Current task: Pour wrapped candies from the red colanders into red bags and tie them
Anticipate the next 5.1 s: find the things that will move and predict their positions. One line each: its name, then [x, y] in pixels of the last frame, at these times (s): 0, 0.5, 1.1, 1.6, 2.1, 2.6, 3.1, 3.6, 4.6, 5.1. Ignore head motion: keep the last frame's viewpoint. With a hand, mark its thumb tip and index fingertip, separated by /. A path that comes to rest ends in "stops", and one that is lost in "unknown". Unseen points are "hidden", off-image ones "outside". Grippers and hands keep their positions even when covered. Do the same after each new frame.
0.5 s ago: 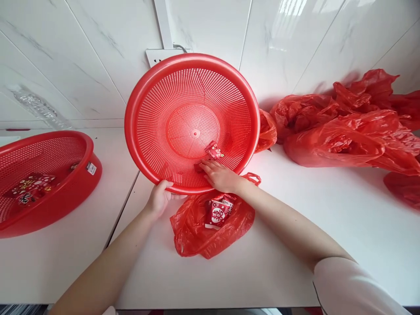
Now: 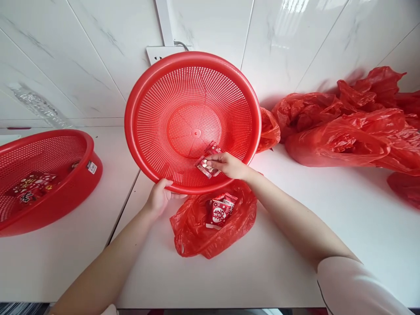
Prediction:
red plastic colander: [193, 124] [193, 124] [189, 128] [190, 129] [186, 141] [182, 143] [175, 146] [150, 84] [39, 177] outside
red plastic colander: [43, 181] [43, 181] [43, 181] [43, 181] [43, 181] [43, 181] outside [36, 173] [119, 151] [156, 141]
dark red candy packet: [208, 167] [207, 171] [199, 209] stops
red and pink candy packet: [213, 150] [213, 150] [210, 150] [209, 178] [216, 179] [234, 204] stops
left hand: [175, 179]/[180, 178] [174, 180]/[180, 179] [174, 179]/[180, 180] [168, 176]/[173, 174] [158, 173]/[163, 168] [156, 169]/[162, 163] [101, 162]/[92, 158] [128, 167]/[117, 161] unknown
right hand: [206, 164]/[200, 164] [206, 168]/[199, 166] [207, 166]/[204, 158] [211, 186]/[201, 178] [220, 176]/[212, 176] [225, 166]/[213, 150] [214, 160]/[218, 150] [232, 140]/[236, 129] unknown

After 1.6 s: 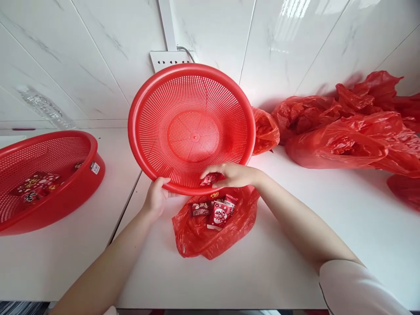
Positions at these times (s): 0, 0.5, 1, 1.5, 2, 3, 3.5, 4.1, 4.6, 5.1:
red plastic colander: [192, 130] [188, 142] [185, 144] [177, 147] [157, 89] [49, 175] [8, 209] outside stops
red plastic colander: [46, 181] [46, 181] [46, 181] outside [44, 173] [124, 152] [159, 142] [169, 141] stops
red plastic bag: [215, 224] [215, 224] [215, 224] [215, 224] [215, 224] [215, 224] [215, 224] [215, 224] [220, 220] [239, 197]
red and pink candy packet: [211, 179] [217, 180] [235, 205] [235, 205] [235, 205] [235, 205] [235, 205] [235, 205] [235, 205] hidden
left hand: [170, 176]/[175, 175] [161, 173]/[165, 169] [158, 169]/[164, 164] [106, 162]/[97, 158] [131, 167]/[121, 162] unknown
right hand: [212, 186]/[202, 178] [221, 177]/[213, 176] [227, 167]/[215, 151] [215, 161]/[219, 151] [233, 142]/[237, 131] unknown

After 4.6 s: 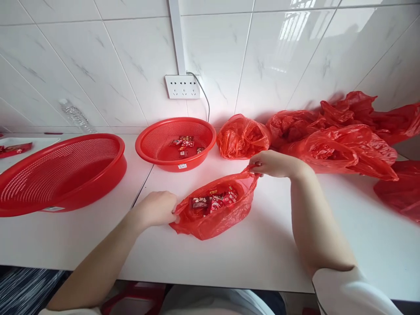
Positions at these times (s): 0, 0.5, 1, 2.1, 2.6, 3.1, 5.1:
red plastic bag: [215, 207] [221, 174] [198, 167] [206, 191] [204, 180] [213, 173] outside
left hand: [174, 216]/[167, 215] [164, 126]/[164, 132] [175, 129]/[164, 108] [228, 171]/[225, 166] [208, 139]/[214, 152] [219, 160]/[217, 163] [193, 158]/[195, 157]
right hand: [253, 171]/[257, 175] [292, 121]/[288, 129] [248, 128]/[250, 138] [209, 152]/[202, 156] [229, 138]/[234, 135] [222, 139]/[212, 138] outside

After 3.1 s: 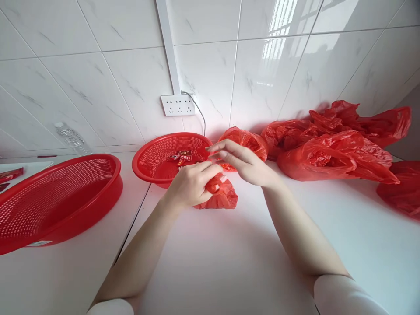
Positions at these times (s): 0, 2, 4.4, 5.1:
red plastic bag: [217, 192] outside hidden hidden
red plastic bag: hidden hidden [265, 149] [226, 191]
left hand: [221, 177]/[219, 180] [195, 176]/[196, 173] [233, 159]/[238, 156] [202, 175]/[203, 173]
right hand: [223, 156]/[213, 156] outside [295, 119]/[295, 115] [271, 157]/[260, 158]

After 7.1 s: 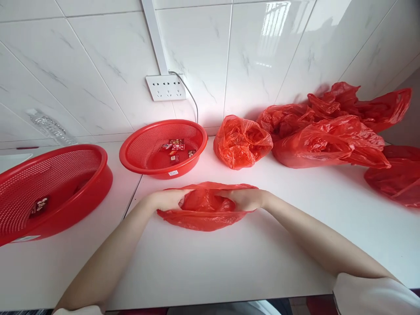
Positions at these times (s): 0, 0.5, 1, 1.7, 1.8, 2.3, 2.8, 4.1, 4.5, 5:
red plastic colander: [163, 149] [163, 149] [163, 149] [163, 149] [163, 149] [171, 145] [183, 139] [173, 142] [183, 137] [186, 137]
red plastic bag: [205, 208] [207, 215] [205, 221] [201, 219] [201, 216] [209, 217] stops
small orange candy: hidden hidden hidden hidden hidden [178, 144] hidden [200, 187] hidden hidden
left hand: [174, 209]/[186, 199] [193, 214]/[200, 206] [179, 225]/[192, 213] [191, 197]/[190, 194] [171, 172]/[177, 190] [169, 181]/[173, 174] [179, 191]/[185, 188] [176, 188]/[185, 183] [181, 193]/[191, 190] [180, 192]/[190, 188]
right hand: [229, 210]/[216, 202] [230, 215]/[225, 210] [231, 216]/[223, 215] [228, 222]/[211, 190] [228, 219]/[213, 187] [210, 192]/[200, 182] [211, 178]/[204, 172] [203, 187]/[198, 188] [207, 177]/[200, 167] [205, 171]/[201, 174]

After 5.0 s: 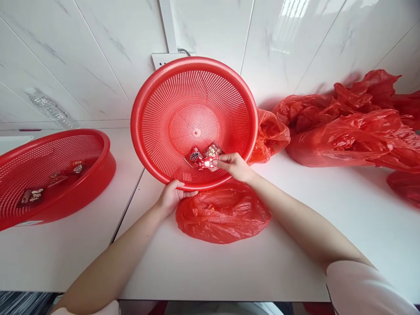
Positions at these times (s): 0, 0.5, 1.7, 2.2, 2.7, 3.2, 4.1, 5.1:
red plastic colander: [194, 124] [197, 124] [194, 125] [190, 126] [189, 127] [202, 126] [202, 125] [206, 124]
red candy packet with white dots: [208, 163] [209, 163] [216, 209] [216, 209] [216, 209] [216, 209] [216, 209] hidden
dark red candy packet: hidden hidden [215, 157] [215, 162] [224, 186] [226, 204] stops
red candy packet with black and white logo: [194, 157] [194, 157] [194, 157] [194, 157] [194, 157] [197, 160] [211, 174] hidden
dark candy packet with gold print: [213, 151] [213, 151] [213, 151] [213, 151] [213, 151] [213, 151] hidden [215, 168]
right hand: [214, 163]/[208, 166] [215, 161]/[210, 165] [214, 171]/[213, 159] [219, 158]/[211, 156] [218, 166]/[212, 175] [205, 174]/[197, 154] [212, 164]/[209, 168] [211, 171]/[206, 168]

